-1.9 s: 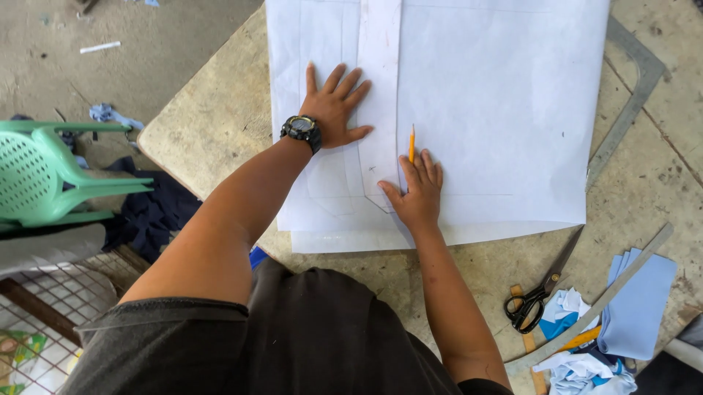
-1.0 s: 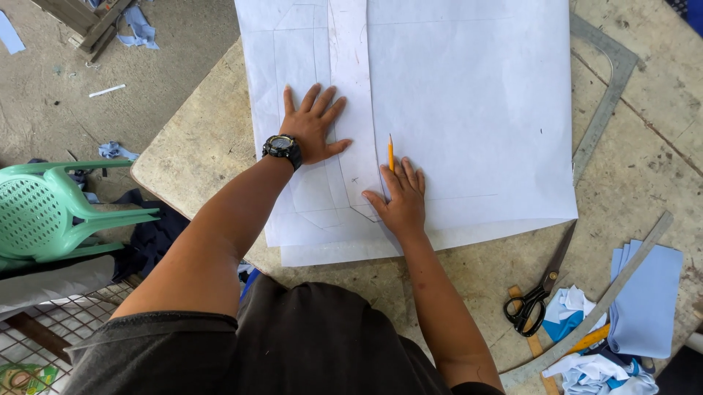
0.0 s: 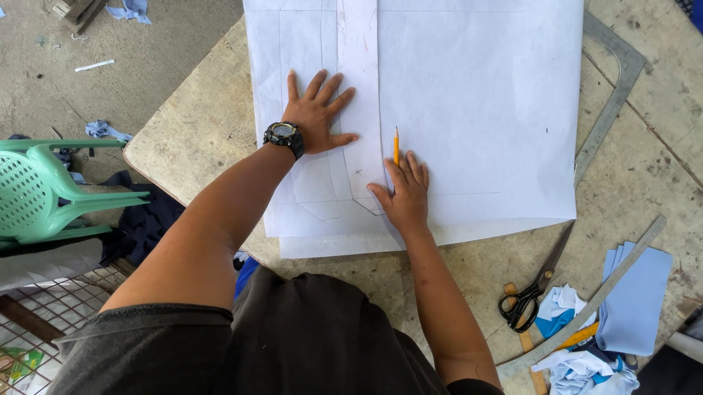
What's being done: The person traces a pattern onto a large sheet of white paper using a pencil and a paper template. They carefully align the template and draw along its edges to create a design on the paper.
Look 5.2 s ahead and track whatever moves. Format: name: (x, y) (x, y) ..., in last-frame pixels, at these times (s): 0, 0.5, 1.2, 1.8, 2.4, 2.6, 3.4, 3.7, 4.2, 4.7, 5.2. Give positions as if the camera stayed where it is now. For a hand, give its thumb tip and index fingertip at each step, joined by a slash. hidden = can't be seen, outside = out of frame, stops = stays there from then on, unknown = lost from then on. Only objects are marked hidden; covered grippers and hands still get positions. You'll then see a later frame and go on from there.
yellow pencil: (397, 149) (396, 151) (396, 151) (418, 126) (393, 115) (389, 117) (388, 113) (397, 194) (396, 214) (406, 216) (408, 224)
left hand: (358, 137)/(352, 90) (353, 139)/(351, 94) (360, 147)/(354, 97) (368, 167)/(367, 93) (368, 166)/(369, 91) (366, 166)/(369, 90) (370, 174)/(369, 91) (372, 173)/(370, 90) (372, 173)/(370, 91) (374, 195)/(373, 162) (377, 208)/(374, 161)
right hand: (370, 186)/(387, 161) (369, 186)/(386, 163) (370, 187)/(386, 163) (409, 128)/(411, 123) (389, 117)/(388, 106) (384, 120)/(384, 105) (385, 117)/(383, 103) (396, 196)/(395, 196) (388, 222)/(385, 207) (400, 218)/(399, 203) (400, 220)/(396, 219)

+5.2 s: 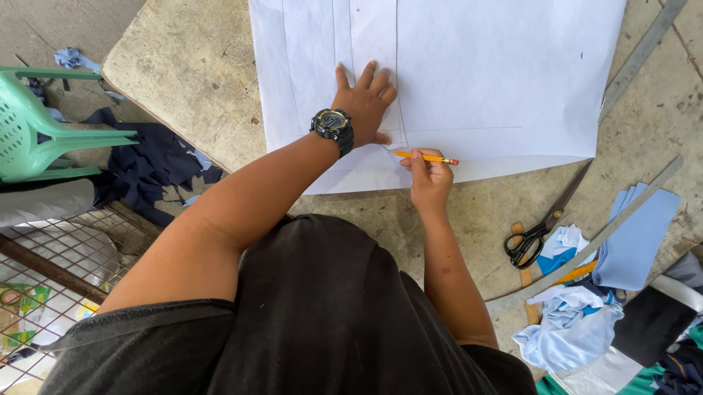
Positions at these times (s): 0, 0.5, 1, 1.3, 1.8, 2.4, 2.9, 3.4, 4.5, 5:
yellow pencil: (425, 157) (463, 154) (396, 152) (394, 152) (412, 160) (391, 160) (394, 161) (405, 89) outside (346, 166)
left hand: (390, 142)/(389, 87) (391, 138)/(390, 88) (369, 132)/(387, 88) (370, 132)/(388, 88) (370, 131)/(387, 86) (368, 130)/(381, 69) (371, 110)/(377, 61) (369, 109)/(375, 52) (358, 109)/(375, 42) (374, 77)/(379, 54)
right hand: (417, 153)/(412, 152) (452, 150)/(446, 148) (386, 150)/(382, 144) (383, 149)/(379, 142) (404, 158)/(399, 154) (386, 159)/(385, 149) (388, 159)/(387, 150) (399, 88)/(402, 81) outside (342, 157)/(336, 151)

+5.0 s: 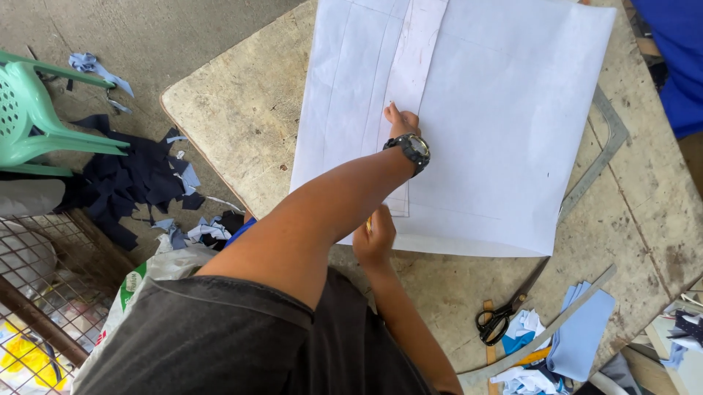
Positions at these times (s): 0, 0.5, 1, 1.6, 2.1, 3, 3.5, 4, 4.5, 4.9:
yellow pencil: (369, 225) (378, 123) (376, 139) (399, 238) (386, 205) (420, 203) (426, 205) (365, 216) (142, 53) outside
curved white paper template: (408, 77) (408, 77) (408, 77) (408, 77) (408, 77) (408, 77) (393, 123) (315, 85) outside outside
left hand: (397, 155)/(403, 138) (376, 128)/(387, 116) (399, 148)/(401, 132) (388, 183)/(402, 135) (387, 182)/(399, 129) (385, 197)/(394, 149) (380, 212)/(365, 177) (322, 120)/(348, 129) outside outside
right hand: (368, 216)/(362, 210) (364, 183)/(360, 184) (370, 195)/(367, 199) (394, 242)/(395, 229) (383, 208)/(384, 196) (377, 219)/(406, 204) (385, 219)/(414, 208) (327, 232)/(356, 211) (98, 81)/(134, 47) outside

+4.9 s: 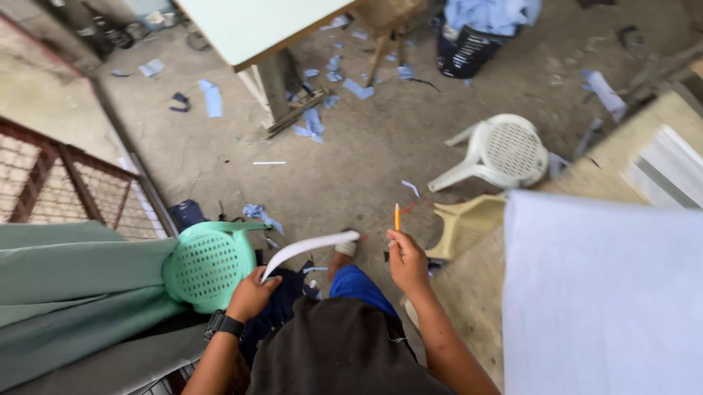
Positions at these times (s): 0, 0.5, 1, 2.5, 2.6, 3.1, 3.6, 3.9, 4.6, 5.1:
yellow pencil: (398, 222) (388, 105) (413, 85) outside outside outside outside outside outside outside
curved white paper template: (294, 248) (319, 157) (343, 69) outside outside outside outside outside outside outside
large white paper sheet: (621, 307) (621, 307) (621, 307) (621, 307) (621, 307) (615, 317) (618, 304) (609, 296) (576, 292) (548, 293)
left hand: (280, 275)/(271, 267) (291, 175)/(283, 176) (328, 57)/(327, 75) (450, 263)/(462, 264) (473, 282)/(485, 280) (586, 369)/(601, 357) (614, 394)/(629, 359) (618, 394)/(626, 357) outside/(626, 359) outside/(603, 355)
right hand: (394, 241)/(388, 229) (387, 113)/(386, 109) (409, 80)/(403, 88) outside outside outside outside outside outside outside

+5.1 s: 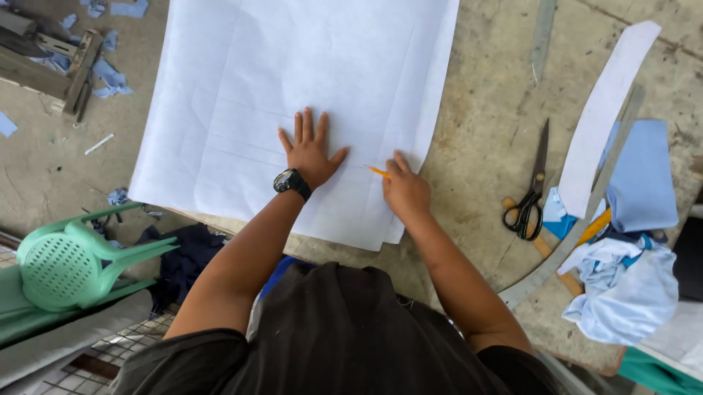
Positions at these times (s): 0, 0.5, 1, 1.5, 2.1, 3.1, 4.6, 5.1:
yellow pencil: (381, 172) (402, 189) (415, 198) (412, 215) (487, 226) (333, 224) outside outside
large white paper sheet: (302, 93) (308, 88) (311, 85) (316, 63) stops
left hand: (345, 150)/(324, 117) (322, 174)/(308, 136) (327, 168)/(312, 129) (331, 161)/(315, 121) (350, 152)/(322, 126) (337, 249)/(334, 250) outside outside
right hand: (387, 180)/(387, 165) (404, 194)/(412, 178) (419, 199)/(431, 182) (408, 217)/(428, 209) (479, 234)/(481, 227) (405, 227)/(400, 222) outside outside

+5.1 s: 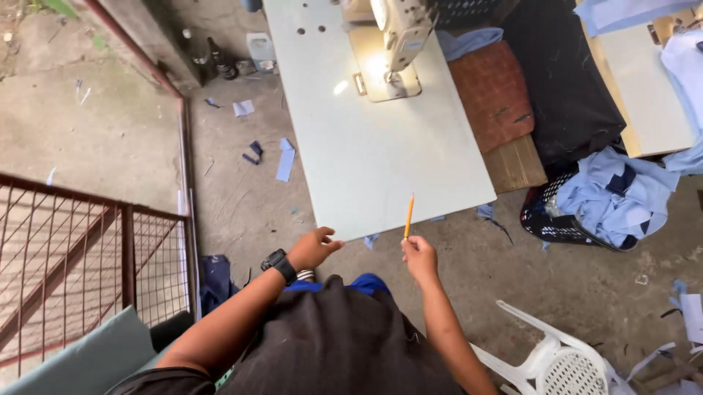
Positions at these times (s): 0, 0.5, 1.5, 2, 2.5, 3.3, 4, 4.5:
yellow pencil: (409, 218) (421, 99) hidden hidden hidden hidden hidden hidden
left hand: (342, 242)/(333, 232) (317, 193)/(290, 195) (351, 209)/(304, 183) (398, 271)/(399, 241) outside outside outside outside
right hand: (402, 241)/(403, 239) (427, 115)/(426, 122) (515, 289)/(511, 286) outside outside outside outside outside

